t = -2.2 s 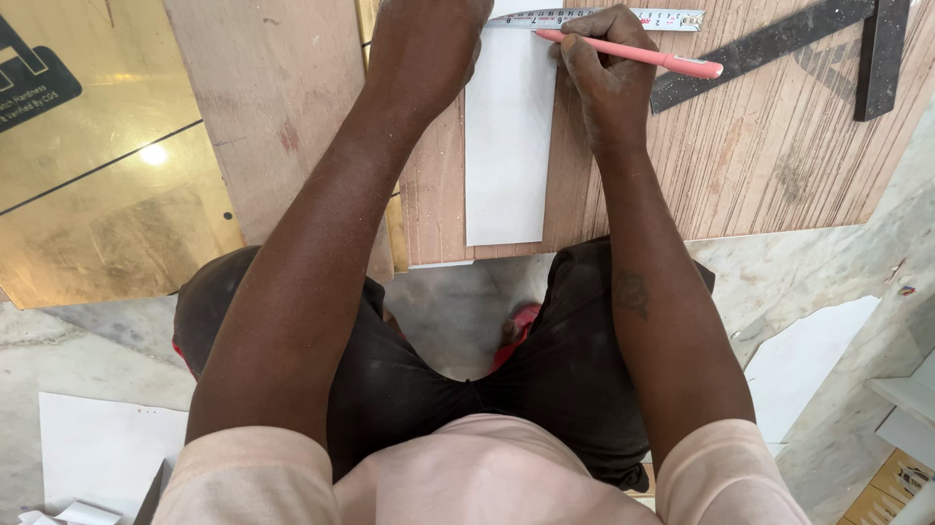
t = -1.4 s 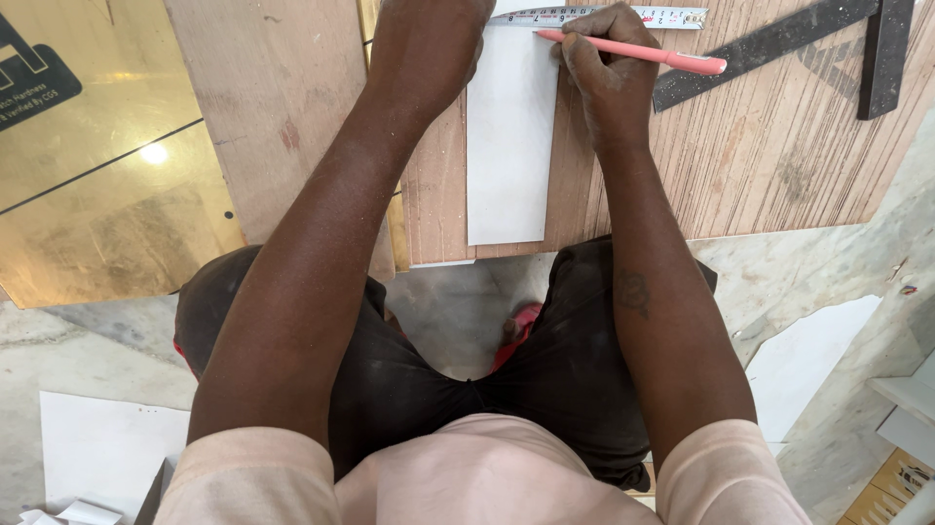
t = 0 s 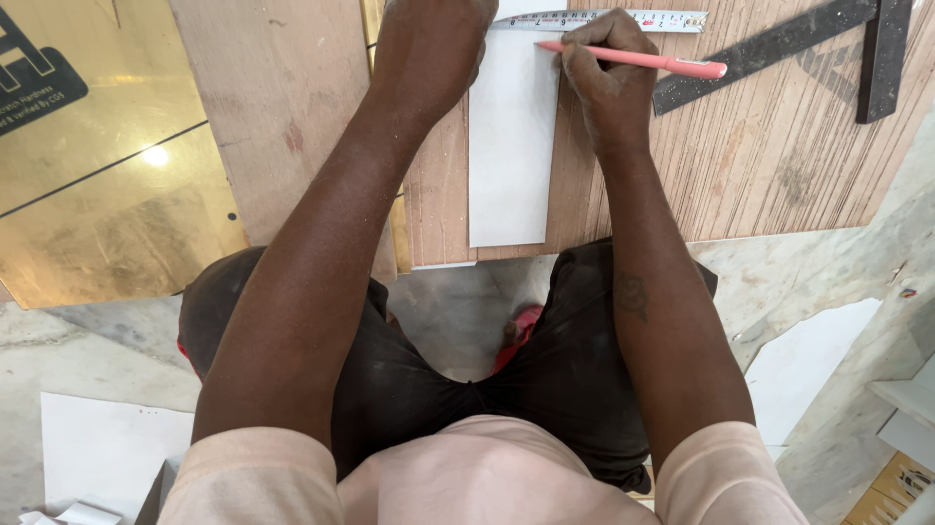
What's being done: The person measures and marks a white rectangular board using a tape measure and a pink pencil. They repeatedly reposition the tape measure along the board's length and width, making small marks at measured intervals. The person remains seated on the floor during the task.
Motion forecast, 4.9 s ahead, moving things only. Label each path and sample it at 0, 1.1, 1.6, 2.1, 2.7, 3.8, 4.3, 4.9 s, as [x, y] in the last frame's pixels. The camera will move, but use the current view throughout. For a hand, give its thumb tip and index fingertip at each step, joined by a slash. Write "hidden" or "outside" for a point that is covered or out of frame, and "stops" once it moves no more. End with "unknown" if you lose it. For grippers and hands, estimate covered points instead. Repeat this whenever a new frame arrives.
pink pencil: [631, 58] [630, 64] [619, 65] stops
right hand: [570, 41]/[573, 47] [568, 40]/[573, 41] [555, 41]/[569, 47] stops

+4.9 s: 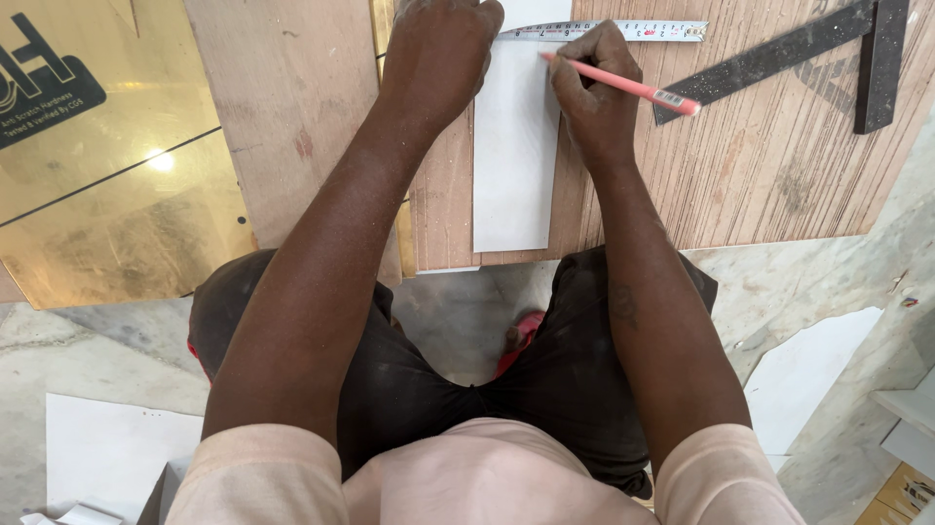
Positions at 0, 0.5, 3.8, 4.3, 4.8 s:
pink pencil: [619, 83] [619, 85] [645, 66] [637, 69] [631, 67]
right hand: [555, 57]/[571, 64] [553, 58]/[568, 66] [581, 48]/[589, 58] [572, 46]/[577, 57] [566, 46]/[575, 58]

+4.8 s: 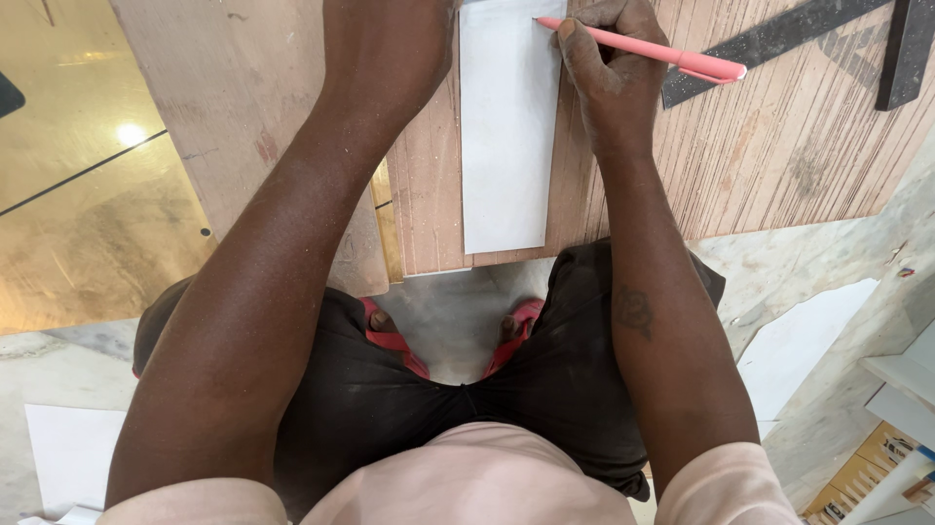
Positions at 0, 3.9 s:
pink pencil: [640, 47] [698, 56]
right hand: [564, 22]/[575, 36] [651, 10]/[658, 25]

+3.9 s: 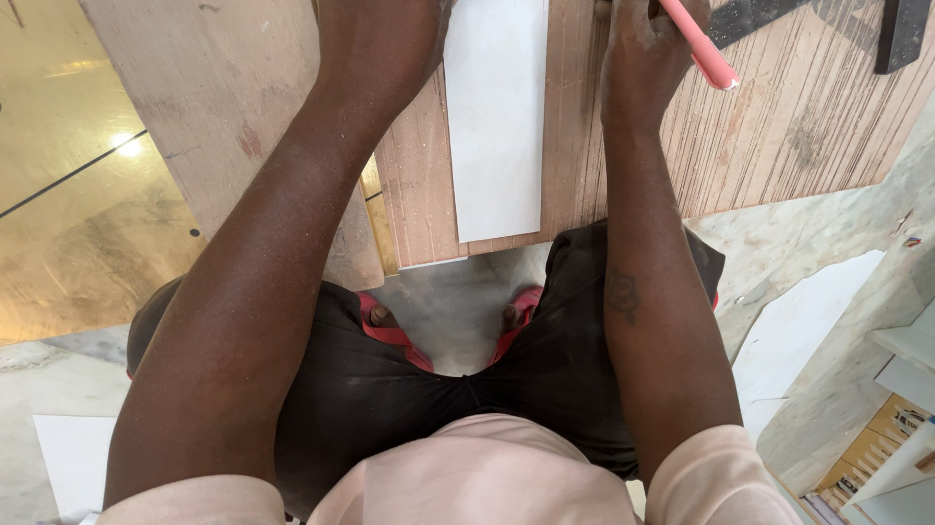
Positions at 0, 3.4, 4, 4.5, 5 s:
pink pencil: [687, 26] [598, 46] [601, 52] [613, 38] [612, 23]
right hand: outside outside/[630, 2] outside/[633, 4] outside outside

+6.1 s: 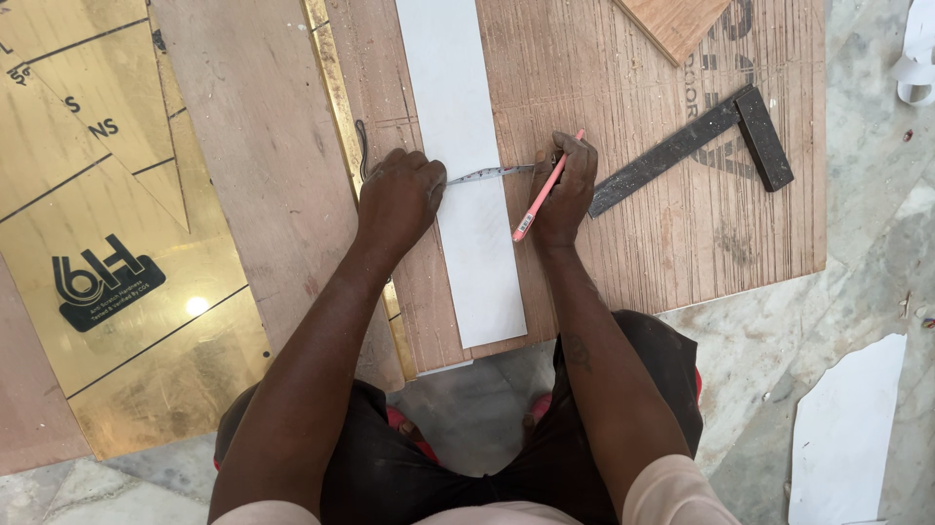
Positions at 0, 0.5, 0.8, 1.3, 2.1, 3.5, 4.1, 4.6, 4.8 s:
pink pencil: [549, 187] [554, 187] [556, 188] [554, 192] [573, 197] [545, 197] stops
right hand: [542, 153]/[557, 137] [545, 148]/[558, 138] [548, 147]/[559, 138] [547, 147]/[558, 138] [521, 180]/[524, 183] [499, 184]/[503, 189] stops

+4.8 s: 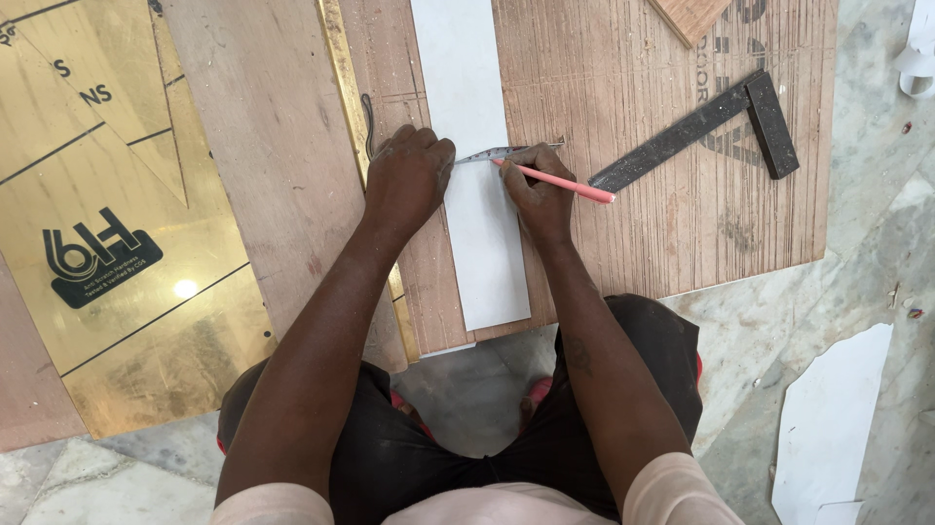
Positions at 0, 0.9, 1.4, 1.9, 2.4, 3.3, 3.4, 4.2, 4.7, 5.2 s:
pink pencil: [552, 179] [554, 181] [554, 179] [552, 179] [554, 181] [550, 189] [550, 187] [611, 172] [548, 228] [548, 189]
tape measure: [484, 153] [485, 154] [485, 153] [485, 153] [485, 156] [484, 155] [485, 153] [487, 153] [467, 116] [467, 116]
left hand: [447, 162]/[443, 165] [447, 162]/[443, 164] [447, 162]/[443, 164] [447, 161]/[443, 163] [447, 162]/[443, 165] [447, 162]/[443, 164] [448, 160]/[443, 163] [448, 164]/[441, 164] [435, 142]/[424, 145] [434, 139]/[425, 143]
right hand: [506, 164]/[511, 171] [506, 165]/[511, 171] [506, 165]/[512, 173] [506, 165]/[512, 172] [505, 166]/[511, 171] [504, 172]/[507, 168] [504, 171]/[506, 167] [569, 155]/[557, 165] [533, 181]/[533, 171] [505, 166]/[506, 172]

